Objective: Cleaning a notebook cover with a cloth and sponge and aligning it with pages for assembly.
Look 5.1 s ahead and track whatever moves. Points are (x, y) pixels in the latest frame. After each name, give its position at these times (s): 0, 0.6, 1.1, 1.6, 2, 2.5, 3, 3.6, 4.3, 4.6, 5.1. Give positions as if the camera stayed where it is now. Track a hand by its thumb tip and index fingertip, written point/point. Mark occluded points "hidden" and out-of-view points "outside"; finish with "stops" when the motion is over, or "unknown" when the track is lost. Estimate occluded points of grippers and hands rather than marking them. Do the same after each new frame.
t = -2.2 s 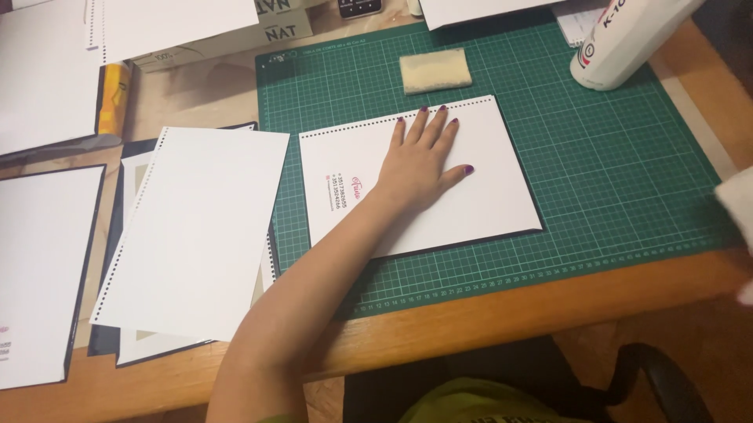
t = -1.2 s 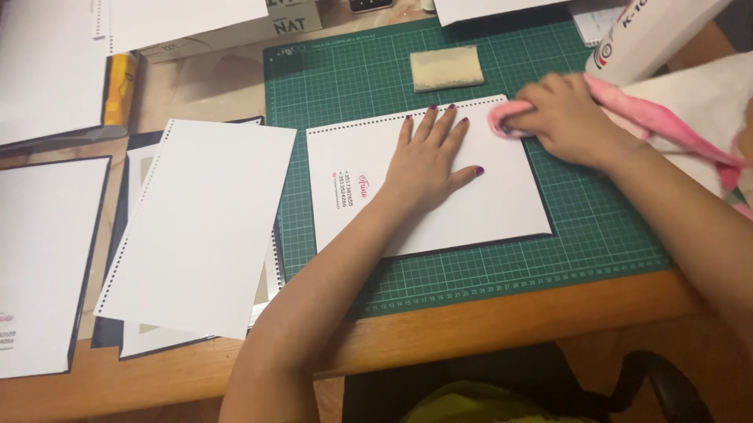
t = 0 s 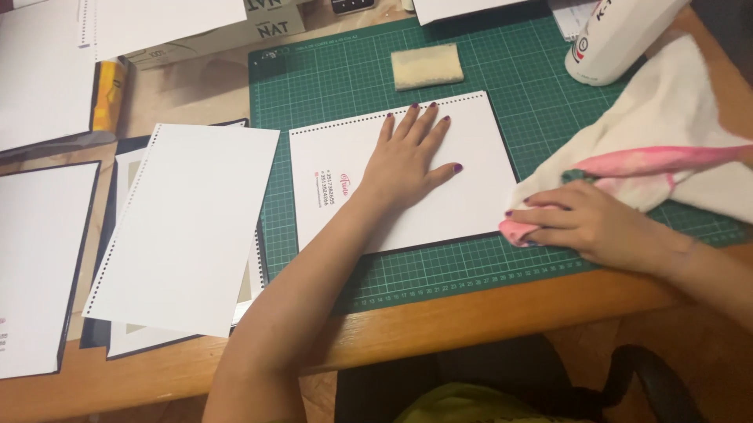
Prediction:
white and pink cloth: (653, 153) (660, 149) (639, 159) (631, 160) (644, 143) (636, 159) (649, 143) (502, 178) (590, 167) (655, 162) (659, 135)
left hand: (459, 164)/(447, 116) (459, 163)/(445, 117) (464, 156)/(448, 110) (465, 156)/(447, 108) (465, 154)/(447, 108) (464, 156)/(448, 109) (409, 173)/(419, 133) (398, 172)/(408, 135) stops
right hand: (547, 226)/(528, 234) (548, 216)/(518, 218) (529, 225)/(492, 221) (537, 226)/(496, 228) (523, 208)/(479, 207) (526, 227)/(492, 229) (542, 206)/(511, 209) (383, 242)/(359, 253) (483, 237)/(449, 237) (566, 216)/(521, 221) (570, 198)/(537, 190)

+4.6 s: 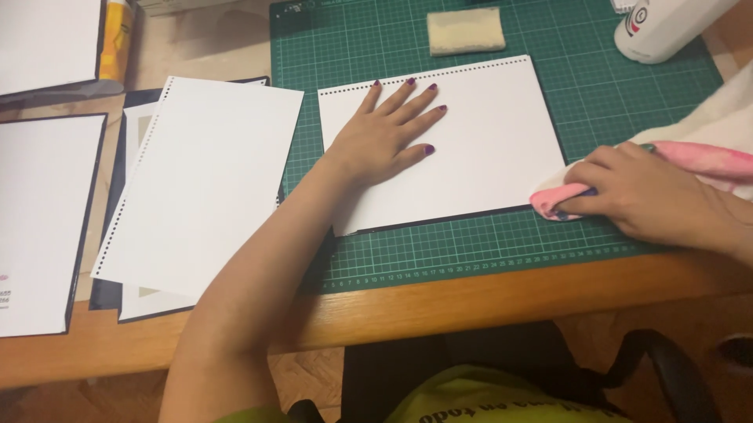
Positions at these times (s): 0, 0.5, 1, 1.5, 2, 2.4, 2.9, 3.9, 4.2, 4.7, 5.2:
white and pink cloth: (712, 147) (724, 116) (560, 162) (569, 151) (526, 122) (465, 132) (472, 130) (472, 97) (471, 108) (488, 81) (484, 66)
pale yellow sponge: (466, 32) (466, 32) (466, 32) (466, 32) (466, 32) (466, 32) (466, 32) (466, 32) (466, 32) (466, 32) (448, 20)
left hand: (431, 147)/(444, 107) (433, 147)/(446, 107) (435, 145)/(444, 104) (426, 144)/(436, 109) (474, 255)/(452, 216) (471, 261)/(450, 224) (473, 259)/(458, 218) (457, 259)/(442, 200) (428, 270)/(397, 207) stops
right hand: (603, 201)/(555, 203) (613, 181)/(579, 171) (431, 217)/(409, 219) (438, 182)/(420, 176) (410, 206)/(395, 214) (366, 235)/(364, 230) (365, 230)/(365, 222) (353, 154)/(336, 158) (373, 192)/(359, 202) (364, 136)/(343, 146) (370, 107)/(340, 102)

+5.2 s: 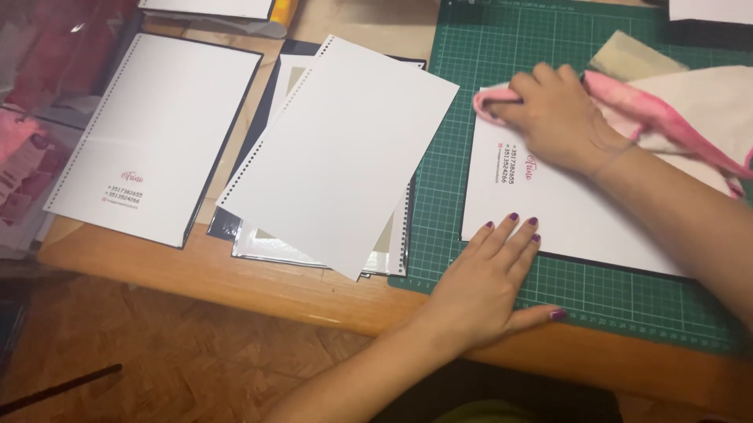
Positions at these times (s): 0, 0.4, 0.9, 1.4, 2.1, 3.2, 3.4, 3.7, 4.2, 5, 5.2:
white notebook cover with pink logo: (591, 182) (591, 182) (591, 182) (591, 182) (591, 182) (591, 182) (591, 182) (591, 182) (588, 182) (592, 184) (590, 162)
white and pink cloth: (676, 120) (670, 109) (670, 120) (664, 168) (702, 178) outside outside outside outside outside outside
left hand: (557, 316)/(536, 240) (555, 312)/(535, 238) (555, 310)/(535, 239) (545, 302)/(533, 241) (479, 178)/(493, 148) (470, 181)/(489, 147) (471, 181)/(490, 146) (474, 165)/(490, 131) (513, 106)/(508, 68) (522, 102)/(516, 104) (489, 87)/(494, 80)
right hand: (519, 124)/(488, 111) (525, 84)/(495, 71) (513, 125)/(481, 115) (503, 224)/(484, 232) (508, 229)/(511, 219) outside/(718, 283) outside/(733, 278) outside/(745, 199) (701, 226)/(711, 196) (718, 225)/(718, 190) outside

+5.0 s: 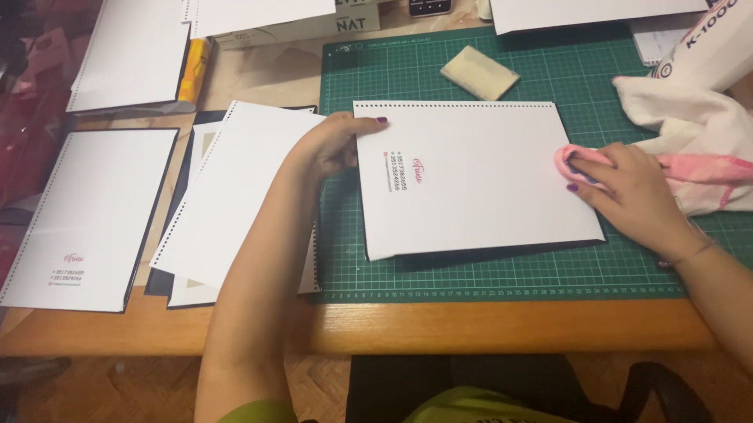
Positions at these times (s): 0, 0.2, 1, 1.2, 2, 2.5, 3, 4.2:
white notebook cover with pink logo: (471, 176) (452, 161) (470, 16) (450, 14) (404, 26) (390, 40) (393, 39) (485, 40)
white and pink cloth: (694, 150) (699, 140) (581, 149) (581, 153) (543, 138) (573, 137) (585, 151) (553, 188)
left hand: (385, 124)/(388, 125) (345, 119)/(355, 112) (443, 94)/(422, 85) (455, 102)/(435, 90) (452, 138)/(456, 125) (419, 167)/(416, 147) (392, 150)/(394, 139) (382, 122)/(383, 111)
right hand: (578, 188)/(571, 160) (616, 166)/(614, 143) (512, 108)/(513, 105) (509, 85)/(502, 76) (556, 47)/(557, 47) (622, 9)/(621, 23) (615, 21)/(618, 44) (557, 38)/(560, 33)

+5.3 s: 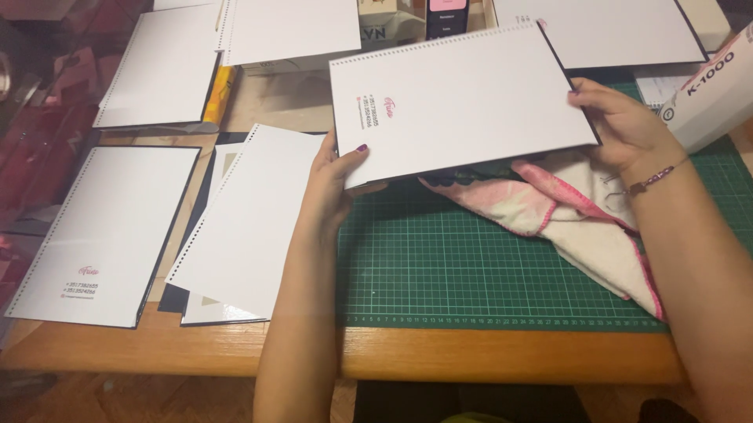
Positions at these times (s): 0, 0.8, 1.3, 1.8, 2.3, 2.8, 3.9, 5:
white notebook cover with pink logo: (459, 103) (469, 121) (471, 121) (470, 125) (470, 129) (473, 128) (468, 119) (135, 242)
left hand: (368, 153)/(359, 119) (351, 146)/(360, 131) (351, 144)/(358, 136) (350, 143)/(359, 139) (353, 144)/(367, 138) (352, 142)/(367, 136) (352, 147)/(361, 139) (60, 337)/(67, 318)
right hand: (569, 103)/(562, 91) (580, 76)/(554, 84) (564, 96)/(553, 84) (562, 103)/(548, 88) (562, 105)/(548, 94) (564, 105)/(542, 98) (565, 107)/(551, 83) (235, 153)/(231, 143)

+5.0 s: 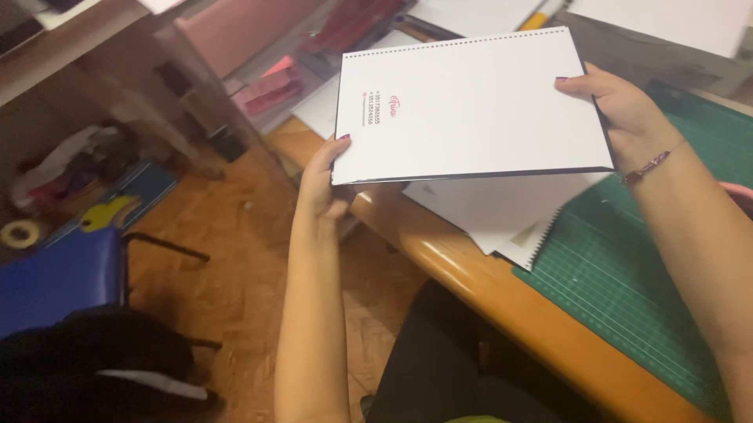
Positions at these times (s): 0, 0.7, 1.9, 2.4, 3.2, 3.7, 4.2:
white notebook cover with pink logo: (465, 106) (361, 71) (307, 11) (282, 20) (280, 27) stops
white and pink cloth: (739, 197) (739, 197) (739, 197) (739, 197) (739, 197) (739, 197) outside
left hand: (349, 142)/(355, 133) (290, 133)/(294, 123) (251, 68)/(276, 70) (286, 81)/(276, 83) (543, 126)/(550, 103) (727, 213)/(744, 173) outside
right hand: (560, 86)/(556, 76) (469, 65)/(464, 45) (356, 39)/(358, 37) (319, 45)/(318, 52) (552, 103)/(541, 98) outside outside

